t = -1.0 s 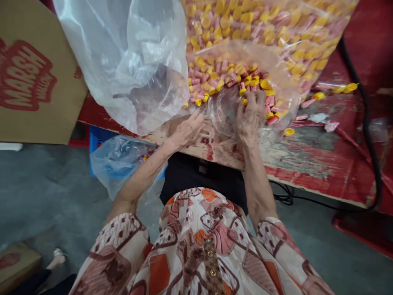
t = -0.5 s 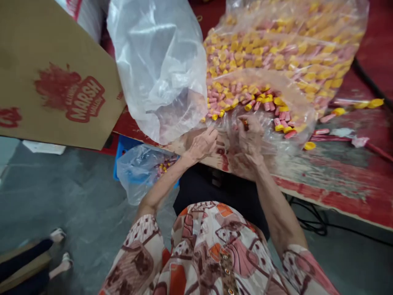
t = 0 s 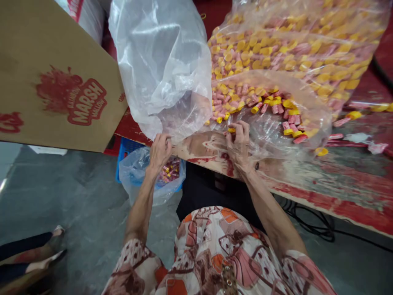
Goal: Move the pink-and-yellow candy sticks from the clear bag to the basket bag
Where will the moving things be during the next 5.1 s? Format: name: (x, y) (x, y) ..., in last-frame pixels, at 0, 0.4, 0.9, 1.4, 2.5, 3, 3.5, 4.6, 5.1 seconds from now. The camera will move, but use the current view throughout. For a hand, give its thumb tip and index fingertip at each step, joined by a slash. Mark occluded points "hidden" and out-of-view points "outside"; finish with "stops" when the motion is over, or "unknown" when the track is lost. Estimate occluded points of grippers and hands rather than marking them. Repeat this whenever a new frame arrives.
large translucent white plastic bag: (163, 66) (163, 66) (163, 66) (163, 66) (163, 66) (163, 66) (163, 66) (163, 66) (162, 75)
pink candy stick with yellow cap: (232, 129) (232, 128) (206, 136) hidden hidden hidden hidden hidden hidden
pink candy stick with yellow cap: hidden (225, 115) (225, 115) (233, 125) (211, 141) (213, 137) (217, 143) hidden hidden
small clear plastic tube: hidden hidden hidden hidden hidden (181, 124) (210, 139) hidden hidden
left hand: (168, 139)/(171, 138) (187, 100)/(186, 102) (196, 135)/(195, 134) (212, 143)/(213, 144) (177, 110)/(174, 105) (182, 125)/(183, 120) (214, 142)/(212, 142) (192, 150)/(198, 146) (152, 121)/(144, 114)
right hand: (228, 134)/(225, 127) (227, 131)/(226, 127) (208, 133)/(210, 135) (231, 126)/(229, 123) (213, 143)/(208, 140) (213, 137)/(211, 138) (225, 143)/(220, 135) (261, 157)/(258, 154) (260, 157)/(259, 154)

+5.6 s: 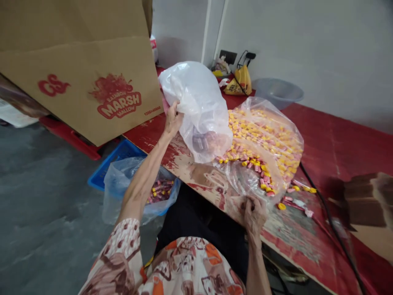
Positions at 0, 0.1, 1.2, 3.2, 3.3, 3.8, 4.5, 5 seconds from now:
pink candy stick with yellow cap: hidden hidden hidden hidden (242, 162) (219, 177) (221, 175) (213, 176)
small clear plastic tube: hidden hidden hidden hidden hidden hidden (190, 150) (210, 173)
left hand: (184, 108)/(184, 108) (182, 112)/(181, 112) (195, 151)/(197, 147) (219, 175)/(218, 173) (219, 174)/(218, 172) (189, 177)/(189, 177) (194, 150)/(193, 147) (215, 173)/(212, 174)
right hand: (248, 199)/(245, 197) (248, 199)/(245, 197) (253, 163)/(251, 161) (243, 164)/(242, 163) (242, 164)/(241, 163) (218, 176)/(218, 180) (221, 173)/(220, 178) (230, 174)/(224, 176)

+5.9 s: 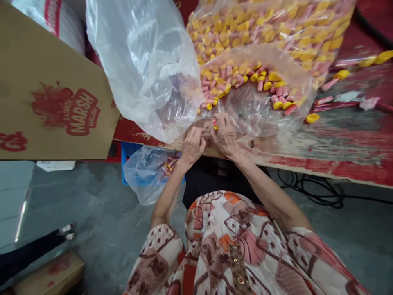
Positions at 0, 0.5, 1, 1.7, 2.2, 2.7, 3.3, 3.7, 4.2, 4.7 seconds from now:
pink candy stick with yellow cap: (202, 132) (196, 136) (192, 140) (213, 146) (213, 147) (180, 162) hidden hidden hidden hidden
pink candy stick with yellow cap: (215, 124) (210, 130) (209, 127) (221, 132) (200, 141) (180, 150) hidden hidden hidden hidden
small clear plastic tube: (198, 130) (193, 134) (189, 137) hidden hidden hidden hidden hidden hidden hidden
small clear plastic tube: hidden hidden (192, 124) (217, 130) hidden hidden hidden hidden hidden hidden
small clear plastic tube: hidden hidden hidden hidden hidden hidden hidden (188, 126) (207, 134) hidden
left hand: (199, 138)/(204, 135) (181, 107)/(179, 111) (194, 124)/(192, 123) (218, 131)/(216, 129) (217, 131)/(215, 127) (181, 149)/(179, 148) (180, 105)/(179, 104) (189, 128)/(190, 122) (210, 132)/(210, 130) (223, 132)/(226, 131)
right hand: (214, 128)/(209, 118) (211, 132)/(206, 129) (206, 126)/(209, 126) (232, 130)/(226, 119) unknown

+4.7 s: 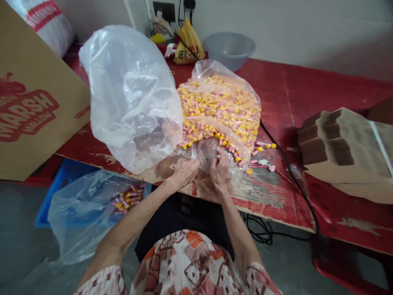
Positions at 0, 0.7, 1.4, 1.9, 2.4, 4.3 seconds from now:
pink candy stick with yellow cap: hidden (207, 154) (187, 170) (189, 169) (191, 167) hidden
left hand: (193, 170)/(195, 169) (184, 164)/(189, 163) (163, 156)/(168, 155) (150, 149)/(152, 145) (169, 161)/(166, 158) (183, 164)/(185, 158)
right hand: (215, 158)/(212, 151) (205, 154)/(206, 155) (185, 171)/(182, 169) (186, 170)/(184, 168) (190, 167)/(190, 169) (197, 146)/(199, 148)

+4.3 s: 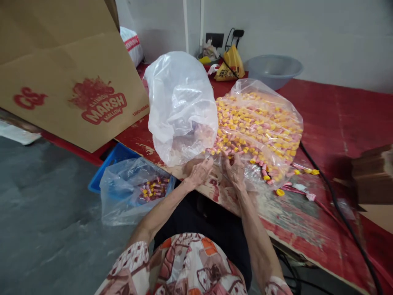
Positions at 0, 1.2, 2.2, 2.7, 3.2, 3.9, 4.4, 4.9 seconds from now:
left hand: (208, 168)/(211, 163) (163, 172)/(166, 170) (201, 167)/(198, 167) (214, 171)/(220, 169) (211, 168)/(216, 158) (209, 168)/(216, 164) (194, 138)/(197, 134) unknown
right hand: (226, 153)/(227, 156) (210, 170)/(206, 170) (203, 168)/(201, 171) (231, 170)/(228, 164) unknown

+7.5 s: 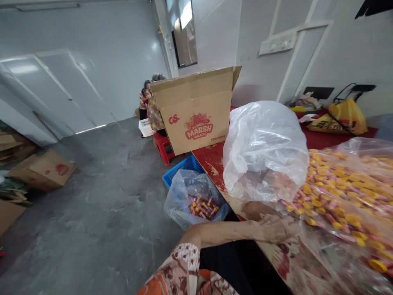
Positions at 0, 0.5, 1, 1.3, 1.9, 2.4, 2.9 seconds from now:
pink candy stick with yellow cap: hidden hidden hidden hidden (299, 234) (308, 238) (294, 232)
left hand: (296, 243)/(287, 238) (294, 238)/(288, 239) (290, 237)/(291, 238) (241, 208)/(242, 211) (254, 173)/(257, 171) (246, 171)/(250, 169) (246, 179)/(247, 178)

